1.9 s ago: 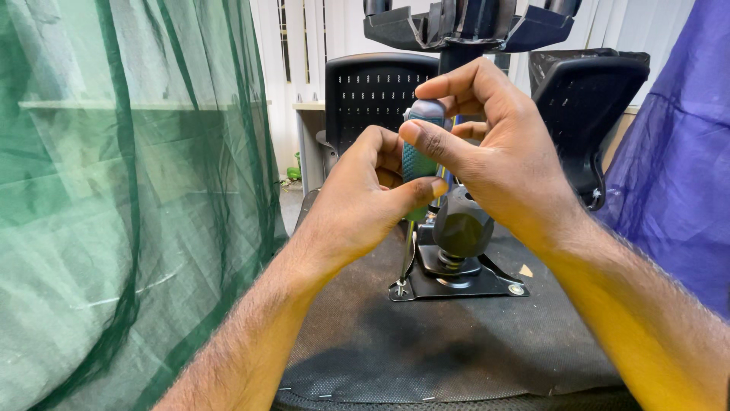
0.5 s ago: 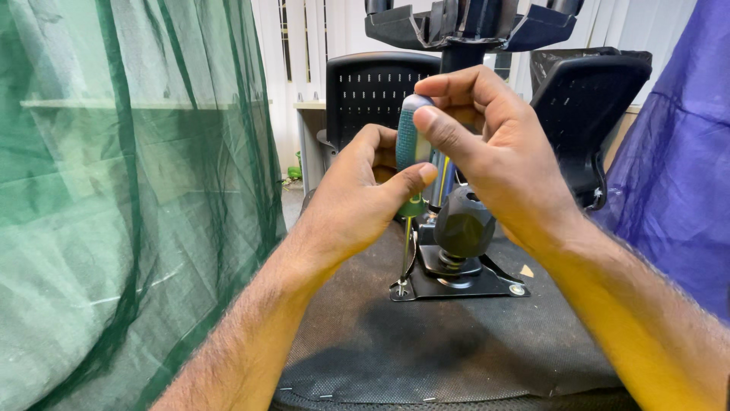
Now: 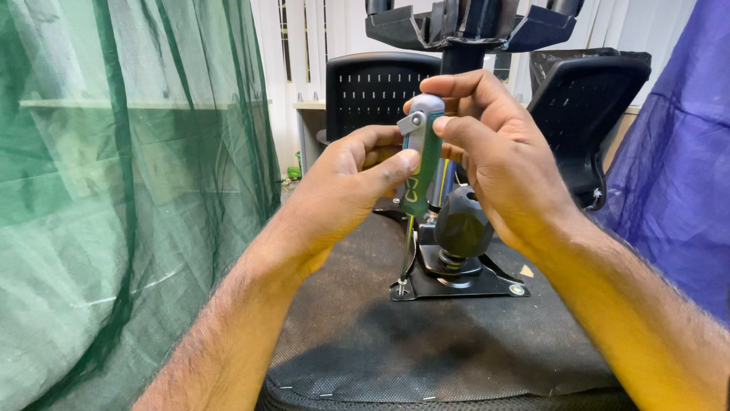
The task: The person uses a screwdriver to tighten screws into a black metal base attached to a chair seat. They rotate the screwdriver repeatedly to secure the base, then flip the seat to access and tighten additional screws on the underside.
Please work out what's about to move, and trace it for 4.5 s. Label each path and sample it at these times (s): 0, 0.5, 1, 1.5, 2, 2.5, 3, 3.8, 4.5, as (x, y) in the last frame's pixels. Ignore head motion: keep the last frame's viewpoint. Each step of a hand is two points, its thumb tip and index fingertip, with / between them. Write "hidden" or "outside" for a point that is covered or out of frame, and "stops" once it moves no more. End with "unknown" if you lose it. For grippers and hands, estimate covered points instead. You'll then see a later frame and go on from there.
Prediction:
left hand: (415, 157)/(416, 139) (439, 179)/(414, 158) (423, 170)/(423, 150) (418, 156)/(415, 134) (438, 180)/(404, 160) (416, 160)/(411, 133) (434, 160)/(417, 139) (427, 159)/(412, 129) (435, 170)/(417, 130)
right hand: (443, 120)/(427, 90) (407, 135)/(426, 97) (437, 107)/(421, 94) (434, 115)/(425, 92) (404, 132)/(427, 92) (436, 105)/(416, 88) (426, 122)/(422, 93) stops

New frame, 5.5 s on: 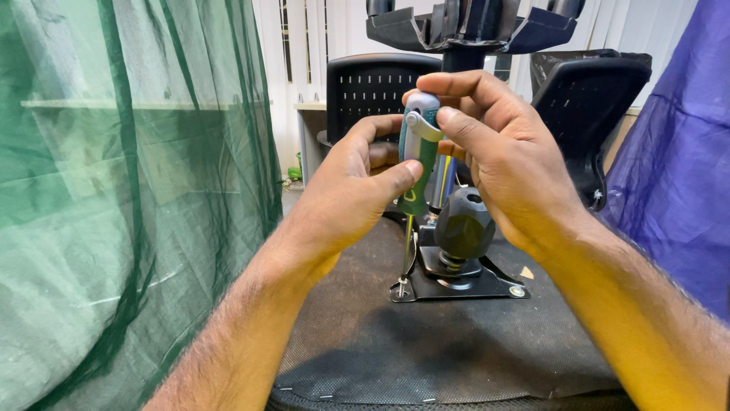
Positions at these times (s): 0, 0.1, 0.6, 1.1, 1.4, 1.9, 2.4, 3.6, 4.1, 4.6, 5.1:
left hand: (418, 166)/(410, 127) (428, 170)/(414, 130) (424, 164)/(412, 126) (443, 182)/(415, 135) (418, 159)/(409, 121) (441, 172)/(410, 130) (427, 167)/(409, 128) (433, 166)/(413, 130) (432, 170)/(411, 128) (415, 166)/(409, 124) (438, 174)/(414, 133)
right hand: (443, 109)/(425, 89) (434, 108)/(424, 90) (440, 109)/(428, 86) (419, 124)/(426, 94) (442, 108)/(429, 88) (410, 132)/(429, 94) (440, 107)/(432, 86) (429, 119)/(430, 93) (425, 115)/(424, 90) (444, 107)/(426, 86) (412, 128)/(428, 90)

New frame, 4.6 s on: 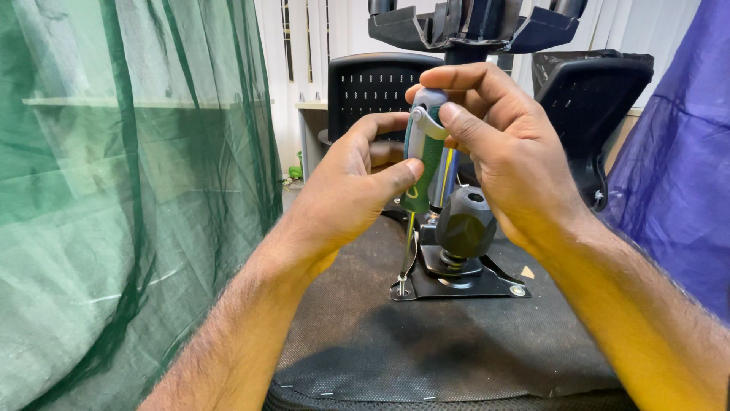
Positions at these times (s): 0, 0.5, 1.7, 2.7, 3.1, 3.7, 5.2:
green and grey screwdriver: (419, 180) (421, 182) (413, 179) (418, 180) (412, 176) (411, 178) (536, 156)
left hand: (418, 165)/(412, 124) (441, 173)/(417, 132) (420, 165)/(410, 120) (438, 182)/(422, 154) (435, 187)/(413, 164) (442, 206)/(401, 188) (391, 189)/(401, 186)
right hand: (448, 106)/(430, 85) (416, 127)/(432, 90) (446, 109)/(423, 83) (415, 131)/(422, 87) (413, 133)/(421, 80) (395, 148)/(414, 96) (583, 116)/(604, 76)

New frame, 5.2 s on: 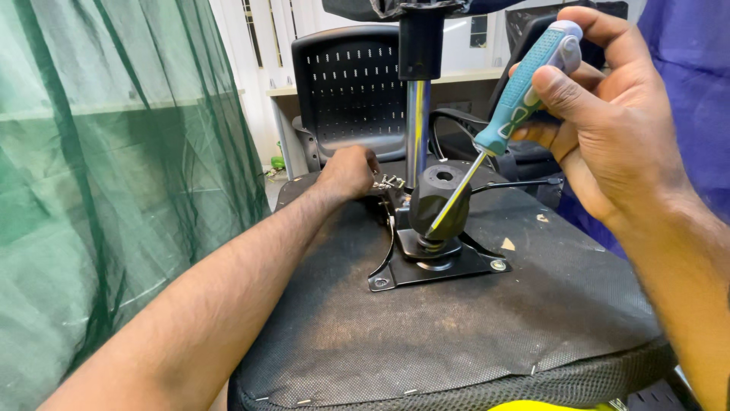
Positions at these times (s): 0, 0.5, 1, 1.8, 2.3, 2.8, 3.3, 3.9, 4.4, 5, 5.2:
green and grey screwdriver: (503, 126) (568, 140) (568, 158) (539, 164) (540, 164) (526, 169) (527, 166) (519, 168) stops
left hand: (366, 175)/(376, 171) (376, 167)/(379, 162) (467, 177)/(460, 158) (496, 179)/(491, 169) (497, 176)/(489, 171) (520, 131)/(492, 95) (548, 108)/(533, 93) (530, 79)/(540, 73) (543, 129)/(532, 95) (545, 142)/(530, 97) (549, 146)/(543, 106)
right hand: (548, 75)/(569, 26) (616, 92)/(630, 49) (600, 117)/(623, 64) (554, 128)/(574, 71) (547, 116)/(579, 73) (544, 133)/(549, 77) (533, 143)/(552, 65) (539, 112)/(537, 74) (526, 93)/(537, 77) (526, 85)/(528, 73) (518, 93)/(525, 76)

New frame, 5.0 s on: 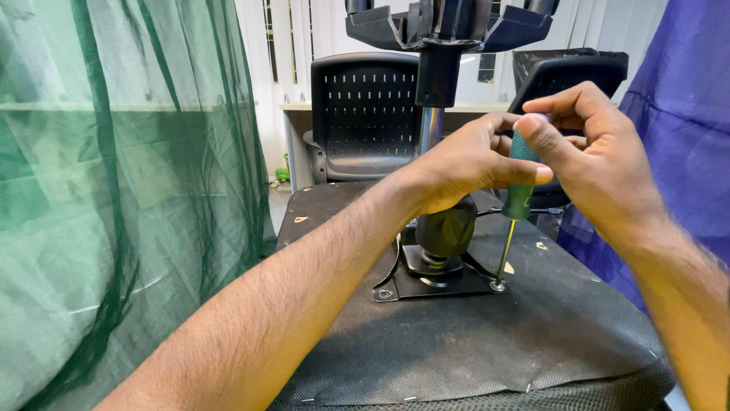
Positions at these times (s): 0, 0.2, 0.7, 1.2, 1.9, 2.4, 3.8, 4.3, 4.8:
left hand: (545, 174)/(533, 133) (548, 178)/(544, 142) (544, 179)/(530, 134) (533, 168)/(534, 130) (533, 167)/(532, 127) (530, 161)/(540, 124) (530, 166)/(543, 128) (552, 184)/(541, 138) (536, 169)/(537, 128)
right hand: (530, 123)/(533, 112) (522, 129)/(530, 114) (531, 127)/(546, 113) (558, 122)/(549, 110) (547, 120)/(548, 111) (554, 121)/(549, 113) (549, 126)/(551, 114) (529, 131)/(549, 115) (565, 118)/(555, 115)

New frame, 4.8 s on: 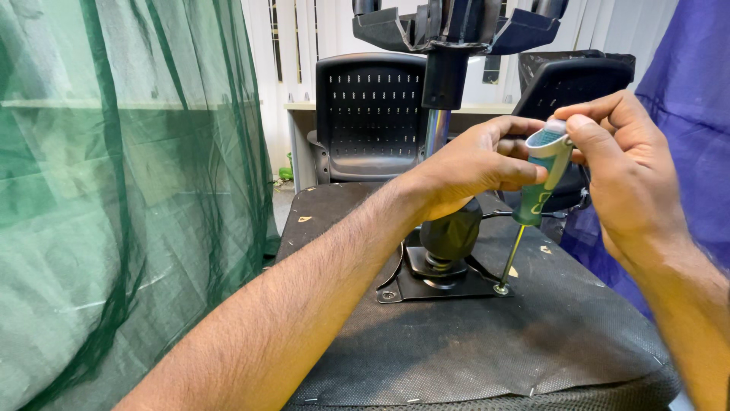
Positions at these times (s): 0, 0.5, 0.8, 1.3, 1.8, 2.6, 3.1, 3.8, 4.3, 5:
left hand: (545, 173)/(545, 132) (545, 167)/(549, 130) (550, 176)/(548, 133) (540, 169)/(551, 130) (558, 192)/(548, 143) (564, 194)/(552, 140) (548, 177)/(549, 129) (548, 174)/(543, 127) (541, 170)/(551, 125) (553, 178)/(554, 131)
right hand: (575, 123)/(566, 119) (563, 127)/(560, 118) (563, 124)/(560, 120) (570, 130)/(558, 117) (531, 143)/(561, 123) (540, 139)/(555, 121) (568, 129)/(558, 119) (561, 129)/(551, 115) (551, 135)/(545, 119) (553, 139)/(549, 121)

